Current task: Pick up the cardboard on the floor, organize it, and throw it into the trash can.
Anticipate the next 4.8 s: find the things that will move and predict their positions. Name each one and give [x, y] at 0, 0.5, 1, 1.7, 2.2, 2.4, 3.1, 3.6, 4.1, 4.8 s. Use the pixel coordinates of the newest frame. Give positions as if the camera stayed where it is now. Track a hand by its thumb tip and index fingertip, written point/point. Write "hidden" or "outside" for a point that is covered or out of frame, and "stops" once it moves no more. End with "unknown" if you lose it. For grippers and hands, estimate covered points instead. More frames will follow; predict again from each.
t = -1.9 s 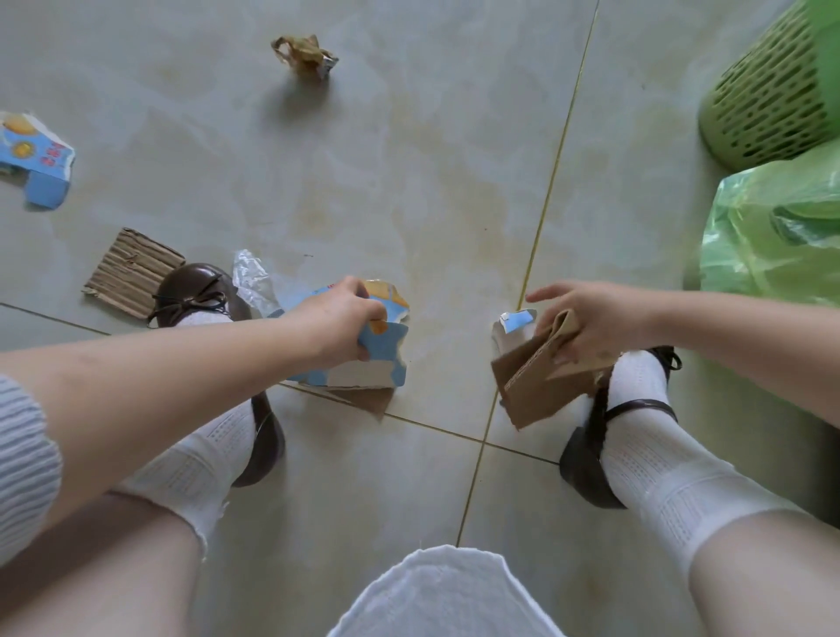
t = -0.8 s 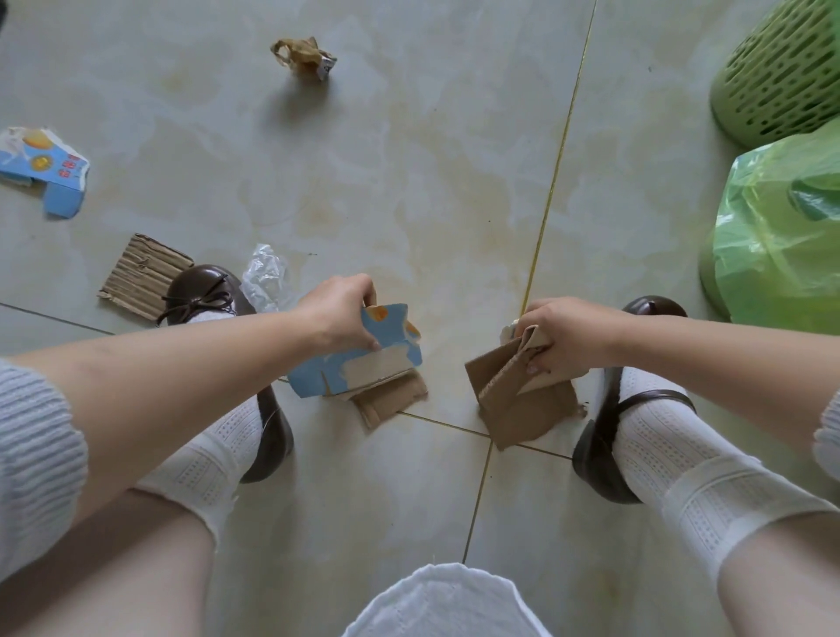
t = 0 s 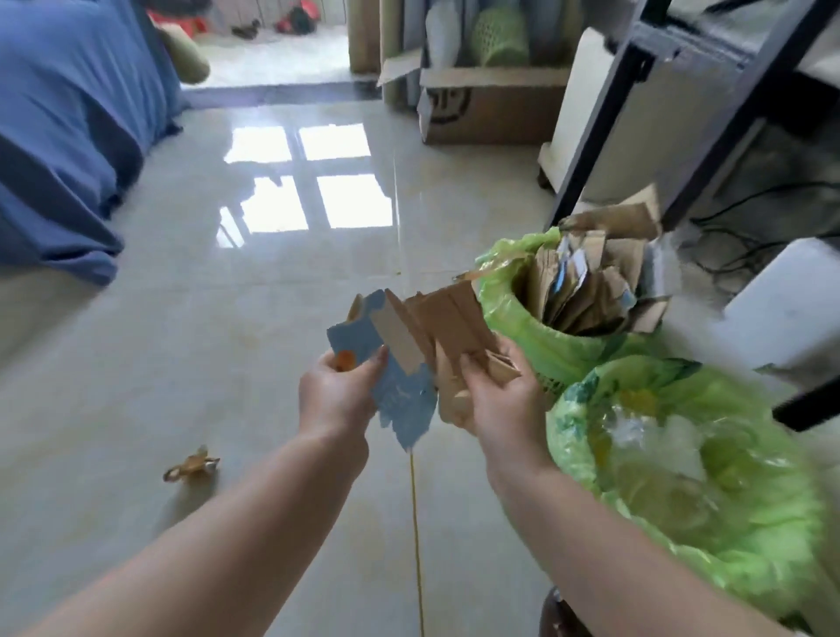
large blue carton piece: [386, 370] [555, 201] [542, 242] [536, 256] [546, 271] [540, 268] hidden hidden hidden hidden
bunch of brown cardboard pieces: [455, 339] [580, 199] [561, 253] [568, 267] [569, 285] [564, 281] hidden hidden hidden hidden
left hand: [389, 344]/[379, 346] [572, 226]/[584, 193] [552, 267]/[540, 232] [543, 286]/[548, 229] [544, 296]/[558, 271] [544, 288]/[549, 264] [341, 580]/[355, 566] outside outside outside
right hand: [460, 353]/[468, 331] [562, 212]/[565, 199] [545, 230]/[555, 242] [553, 256]/[574, 232] [554, 296]/[577, 288] [543, 302]/[578, 275] [388, 607]/[374, 563] outside outside outside

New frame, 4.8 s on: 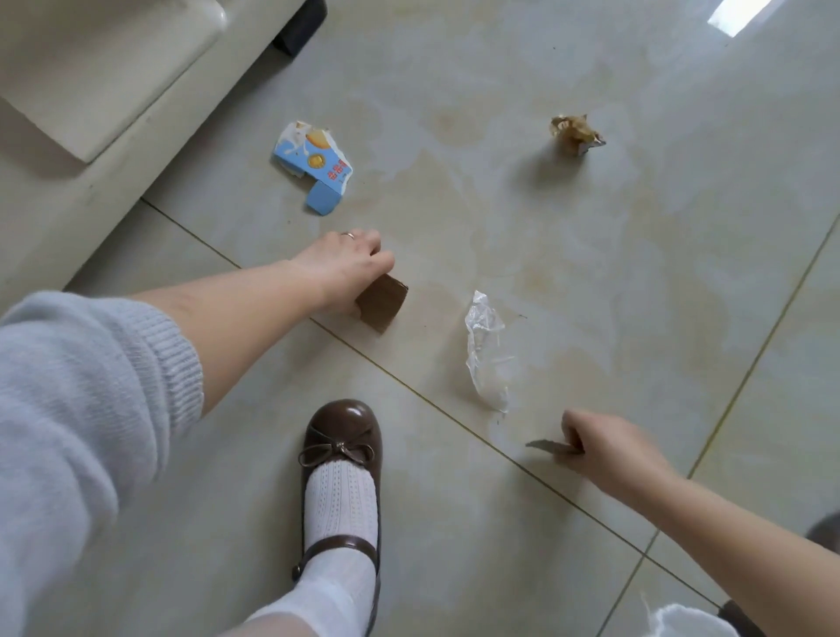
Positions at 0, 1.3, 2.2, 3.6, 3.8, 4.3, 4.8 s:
small brown cardboard piece: [554, 449] [594, 213] hidden outside outside hidden hidden
corrugated cardboard square: [381, 301] [389, 115] hidden outside outside hidden hidden
small blue carton scrap: [314, 164] [409, 161] hidden hidden hidden hidden hidden
clear plastic wrapper: [487, 351] [487, 351] [487, 351] [487, 351] [487, 351] [487, 351] [510, 319]
left hand: [359, 306]/[375, 265] [387, 117]/[392, 107] unknown
right hand: [549, 448]/[573, 443] [584, 201]/[579, 192] unknown

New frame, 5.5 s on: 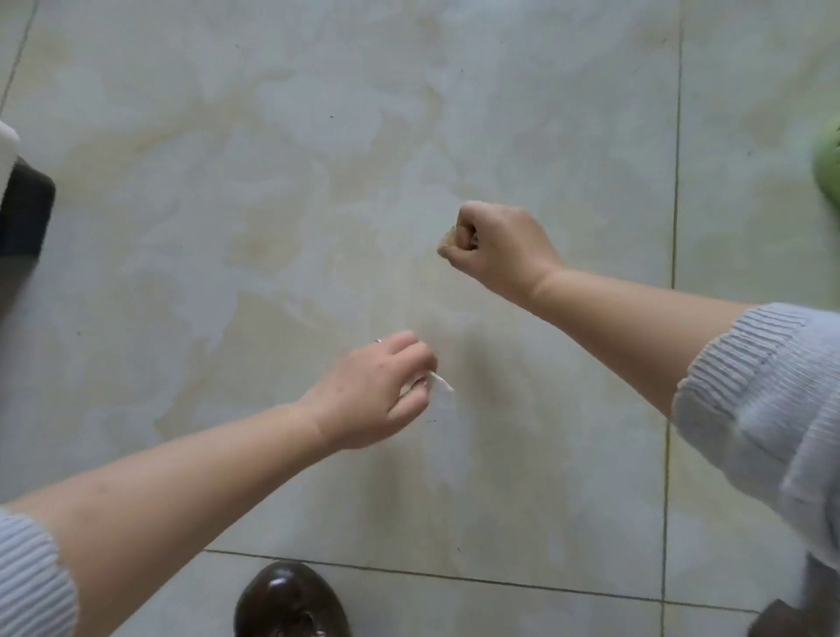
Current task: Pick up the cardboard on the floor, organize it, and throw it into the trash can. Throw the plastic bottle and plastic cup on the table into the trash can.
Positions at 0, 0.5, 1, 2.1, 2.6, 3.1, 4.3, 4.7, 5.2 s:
clear plastic wrapper: [423, 382] outside outside outside stops
crumpled brown tape: [458, 238] outside hidden outside outside outside hidden hidden hidden
left hand: [429, 380]/[426, 379] outside outside outside unknown
right hand: [448, 241]/[465, 244] outside outside unknown

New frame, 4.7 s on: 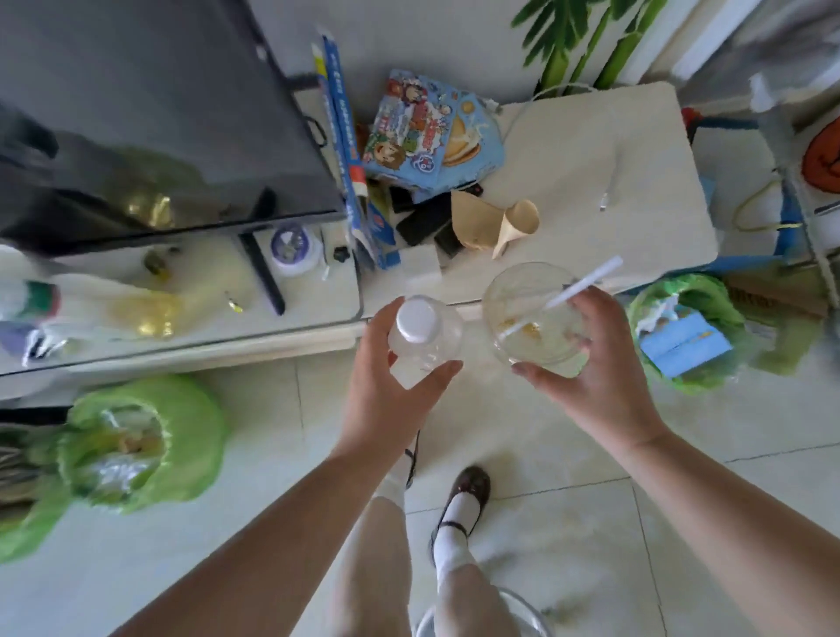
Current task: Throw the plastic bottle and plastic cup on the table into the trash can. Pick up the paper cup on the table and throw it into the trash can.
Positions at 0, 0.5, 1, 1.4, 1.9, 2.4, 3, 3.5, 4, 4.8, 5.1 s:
clear plastic bottle with white cap: [424, 335] outside outside [48, 469] [78, 468] [49, 467] stops
clear plastic cup with straw: [534, 315] [119, 510] [42, 494] [115, 435] [135, 438] [125, 450] stops
flattened brown paper cup: [475, 219] [475, 219] [475, 219] [475, 219] [475, 219] [475, 219] [475, 219] [475, 219] [475, 219] [382, 331] [167, 554]
squashed brown paper cup: [517, 225] [517, 225] [517, 225] [517, 225] [517, 225] [517, 225] [517, 225] [517, 225] [517, 225] [497, 277] [309, 418]
left hand: [460, 366]/[412, 304] outside outside [62, 477]/[23, 462] [94, 481]/[46, 461] outside [359, 486]/[348, 459] [459, 271]/[444, 260] [467, 222]/[439, 206] [381, 358]/[373, 357] [167, 587]/[157, 588]
right hand: [514, 357]/[557, 292] [93, 594]/[117, 485] [25, 543]/[46, 471] [117, 462]/[121, 419] [135, 452]/[147, 414] [109, 490]/[159, 435] [463, 471]/[506, 431] [532, 315]/[549, 263] [529, 243]/[502, 197] [504, 291]/[523, 285] [305, 439]/[310, 434]

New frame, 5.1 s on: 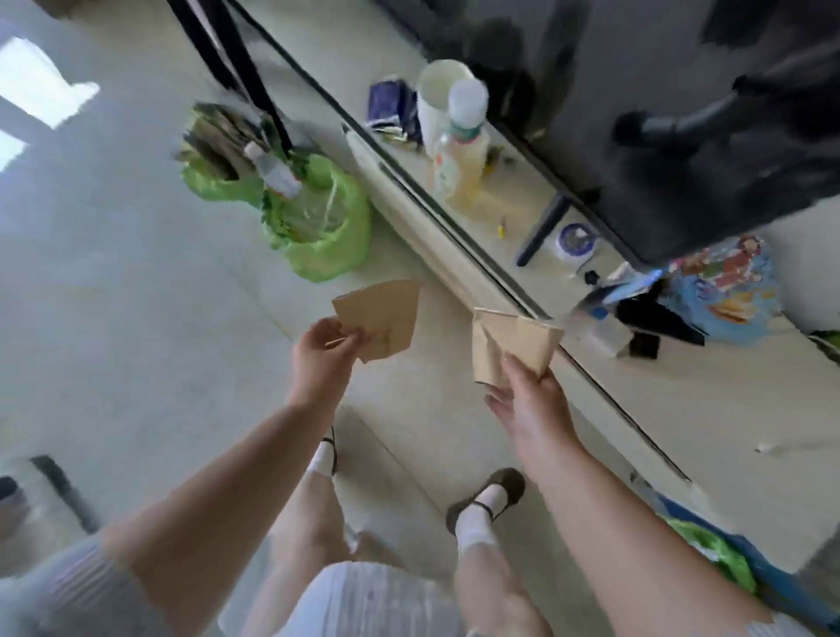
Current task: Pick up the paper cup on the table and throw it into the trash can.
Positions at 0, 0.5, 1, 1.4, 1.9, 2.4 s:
flattened brown paper cup: [378, 319] [151, 247] [112, 104] [143, 96] [178, 122] [191, 141]
squashed brown paper cup: [512, 348] [235, 222] [178, 91] [193, 136] [208, 144] [207, 154]
left hand: [363, 334]/[360, 328] [126, 266]/[122, 248] [83, 110]/[81, 99] [118, 84]/[132, 87] [169, 104]/[176, 106] [181, 129]/[190, 135]
right hand: [501, 355]/[507, 356] [230, 220]/[242, 232] [190, 100]/[184, 104] [197, 138]/[202, 147] [213, 138]/[223, 144] [206, 151]/[218, 151]

